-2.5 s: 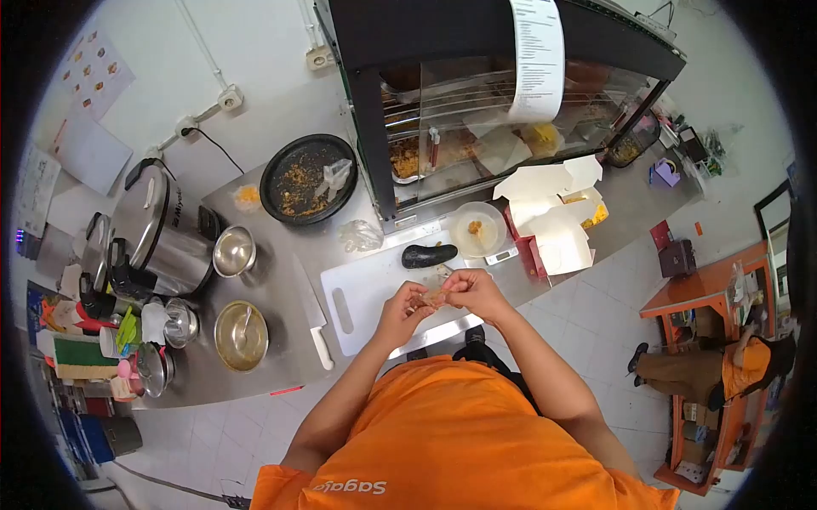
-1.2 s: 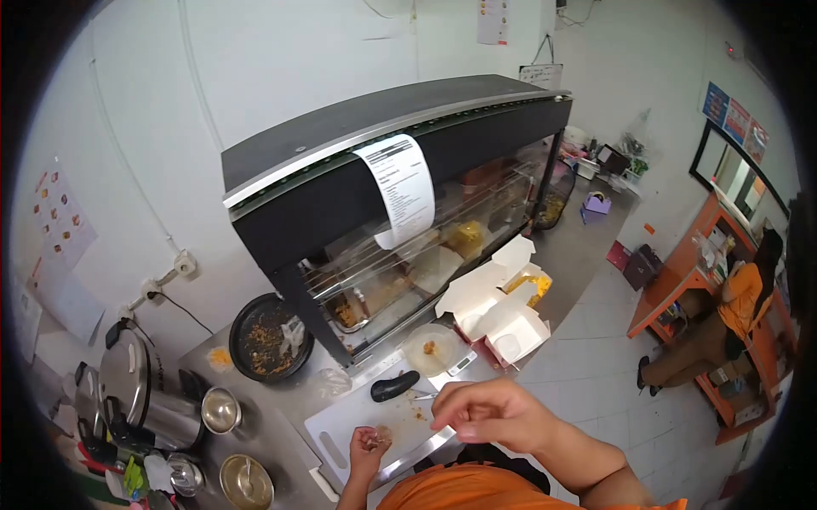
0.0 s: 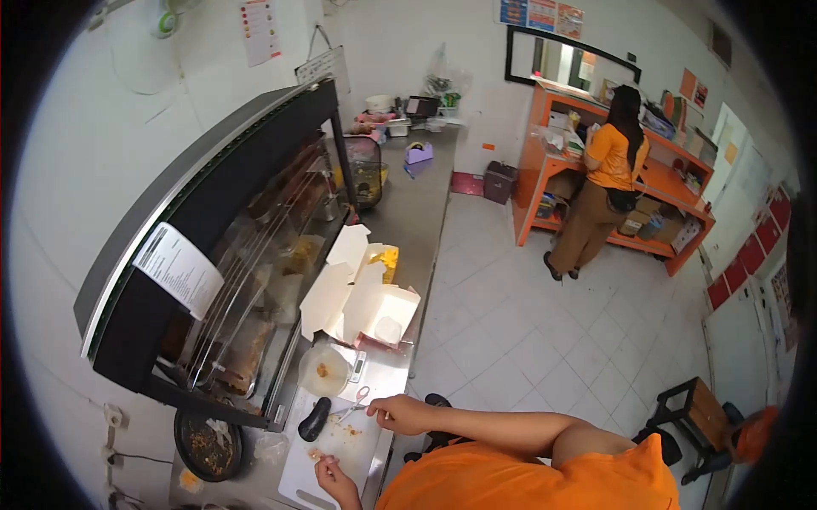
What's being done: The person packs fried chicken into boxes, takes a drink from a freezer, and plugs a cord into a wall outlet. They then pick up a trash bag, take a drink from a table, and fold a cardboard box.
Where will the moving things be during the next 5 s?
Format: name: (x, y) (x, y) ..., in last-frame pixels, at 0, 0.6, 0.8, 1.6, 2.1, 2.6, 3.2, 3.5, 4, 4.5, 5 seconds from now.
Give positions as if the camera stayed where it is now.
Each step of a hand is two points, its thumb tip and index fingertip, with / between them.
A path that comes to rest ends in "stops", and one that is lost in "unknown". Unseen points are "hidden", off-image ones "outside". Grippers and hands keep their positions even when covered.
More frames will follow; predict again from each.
left hand: (333, 457)/(332, 456) (417, 374)/(419, 372) (466, 334)/(458, 318) (510, 248)/(516, 258) (471, 277)/(465, 286) (486, 247)/(486, 254) (472, 207)/(469, 210) (481, 199)/(476, 203) (479, 195)/(475, 198) (480, 200)/(476, 203) (476, 213)/(473, 214)
right hand: (376, 422)/(376, 415) (444, 365)/(445, 370) (468, 335)/(462, 335) (532, 303)/(534, 305) (542, 302)/(535, 317) (545, 281)/(542, 287) (554, 235)/(556, 243) (547, 208)/(548, 214) (556, 182)/(556, 186) (549, 173)/(549, 172) (569, 151)/(569, 153)

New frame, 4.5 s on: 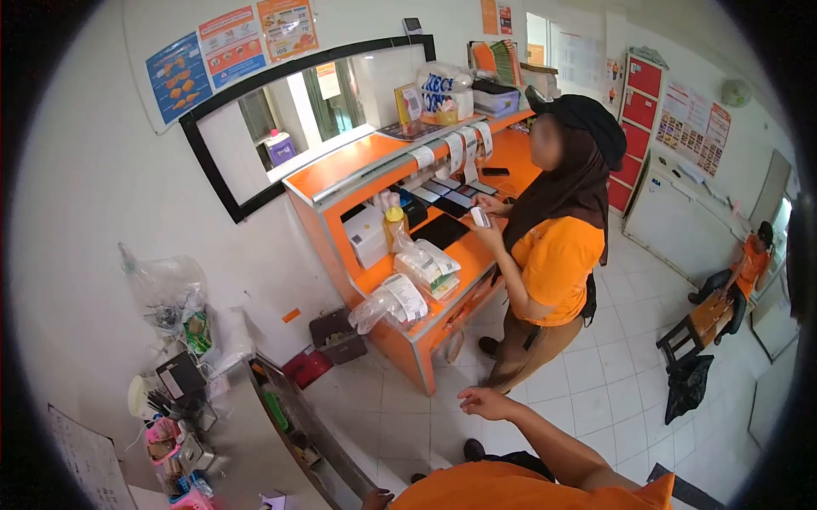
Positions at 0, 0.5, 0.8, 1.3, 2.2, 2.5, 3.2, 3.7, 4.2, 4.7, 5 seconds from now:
short order receipt: (480, 217) (480, 217) (575, 435) outside hidden hidden hidden hidden hidden hidden hidden
left hand: (393, 482)/(388, 481) (400, 487)/(395, 484) (423, 502)/(417, 500) outside unknown
right hand: (466, 405)/(459, 394) (510, 393)/(504, 386) (553, 417)/(539, 414) outside unknown

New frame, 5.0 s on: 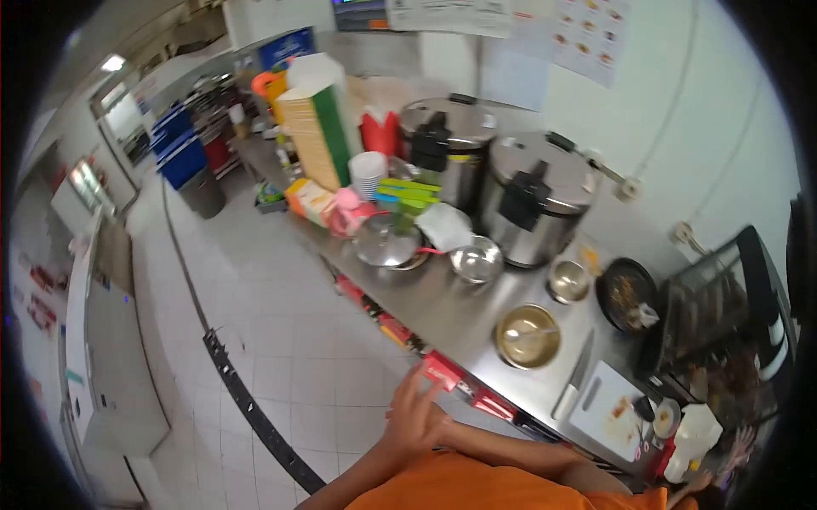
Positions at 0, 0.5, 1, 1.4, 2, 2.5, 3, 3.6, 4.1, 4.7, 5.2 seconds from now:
orange and white takeout box: (313, 79) (313, 79) (305, 76) (331, 93) (279, 99) (285, 270) (384, 398) (571, 434) (610, 356) stops
left hand: (440, 404)/(436, 375) (308, 320)/(301, 310) (262, 139)/(265, 140) (288, 98)/(292, 97) (250, 113)/(254, 91) (245, 242)/(304, 233) (340, 399)/(402, 376) (606, 347)/(609, 339) (658, 305)/(653, 309) (662, 319)/(657, 318) (654, 398)/(656, 393)
right hand: (402, 406)/(392, 402) (337, 291)/(334, 294) (275, 82)/(286, 85) (293, 106)/(295, 107) (232, 98)/(237, 106) (296, 260)/(310, 261) (388, 430)/(403, 443) (557, 466)/(561, 466) (617, 402)/(617, 403) (682, 397)/(678, 394) (659, 384)/(658, 378)

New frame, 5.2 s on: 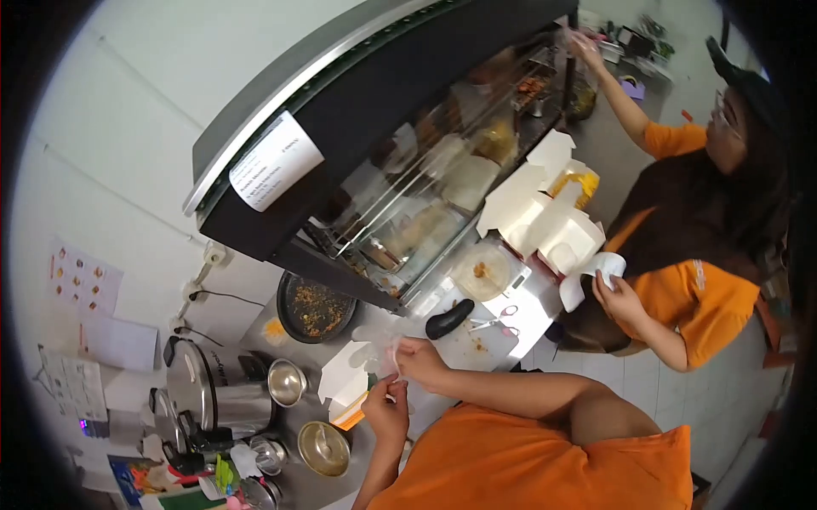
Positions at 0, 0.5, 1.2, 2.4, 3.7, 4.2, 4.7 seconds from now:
sliding glass warmer door: (402, 204) (402, 204) (402, 204) (402, 204) (473, 192) (484, 183) (473, 165)
left hand: (402, 381)/(396, 376) (413, 391)/(407, 390) (440, 390)/(433, 391) (433, 289)/(385, 262) (456, 261)/(420, 226) (459, 251)/(425, 217) (474, 241)/(443, 197)
right hand: (395, 350)/(385, 349) (386, 354)/(373, 348) (412, 331)/(386, 331) (490, 281)/(495, 260) (511, 287)/(512, 268) (502, 288)/(503, 269) (506, 267)/(505, 248)

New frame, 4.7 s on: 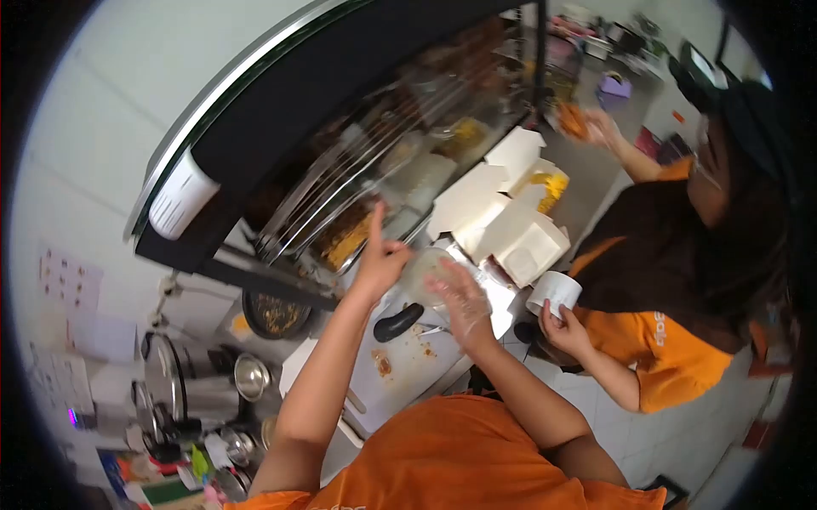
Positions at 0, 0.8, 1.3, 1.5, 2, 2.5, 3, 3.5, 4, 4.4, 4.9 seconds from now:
orange and white takeout box: (297, 370) (297, 370) (297, 370) (308, 385) (326, 384) (337, 383) (339, 388) (337, 383) (346, 386) stops
sliding glass warmer door: (402, 172) (456, 111) stops
fried chicken piece: hidden (317, 247) (319, 243) (320, 242) (338, 248) (316, 389) (349, 378) (352, 370) (357, 377) stops
left hand: (407, 250)/(378, 203) (352, 325)/(346, 308) (309, 345)/(290, 340) (274, 396)/(257, 409) (314, 417)/(303, 409) (338, 424)/(316, 405) (332, 435)/(310, 405) (331, 431)/(313, 398) (339, 436)/(315, 402) stops
right hand: (436, 281)/(440, 259) (318, 229)/(335, 220) (301, 234)/(305, 210) (333, 242)/(329, 222) (359, 233)/(353, 233) (317, 383)/(319, 374) (318, 310)/(324, 306) (318, 242)/(330, 220) (324, 239)/(328, 214) (330, 203)/(340, 182) (337, 178)/(342, 163)

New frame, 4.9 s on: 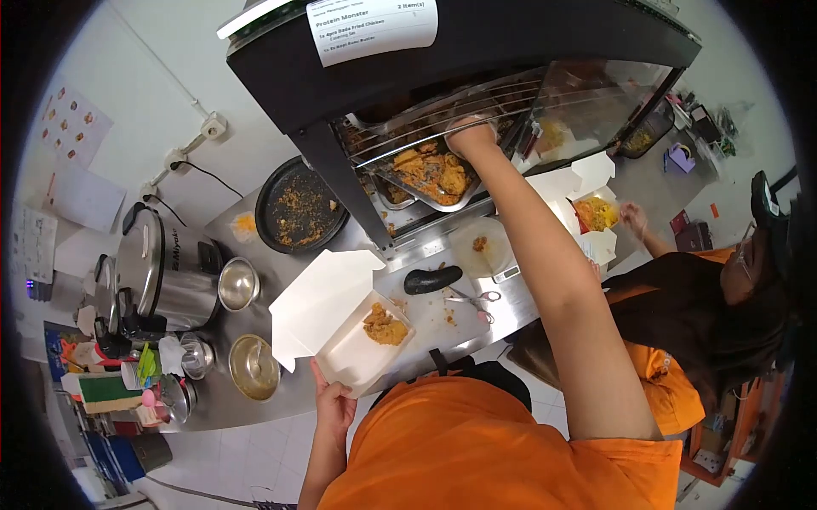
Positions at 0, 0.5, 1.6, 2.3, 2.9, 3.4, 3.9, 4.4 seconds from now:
orange and white takeout box: (352, 331) (346, 329) (338, 323) (349, 334) (337, 332) (331, 324) (321, 322) (324, 323)
fried chicken piece: (384, 325) (382, 322) hidden (389, 330) (377, 324) (382, 318) (363, 316) (363, 316)
fried chicken piece: hidden (473, 135) (353, 329) (356, 346) (345, 342) (339, 337) stops
fried chicken piece: hidden hidden hidden hidden (432, 167) (322, 359) (341, 363) (342, 368)
left hand: (347, 387)/(321, 344) (343, 383)/(321, 339) (347, 378)/(333, 342) (344, 387)/(331, 350) (336, 373)/(315, 341) (318, 357)/(320, 334) (311, 363)/(300, 342) (329, 376)/(305, 340)
right hand: (449, 113)/(455, 102) (482, 146)/(484, 122) (358, 324)/(357, 301) (369, 130)/(370, 118) (442, 162)/(446, 152) (341, 367)/(331, 354) (380, 300)/(379, 293) (448, 193)/(457, 172)

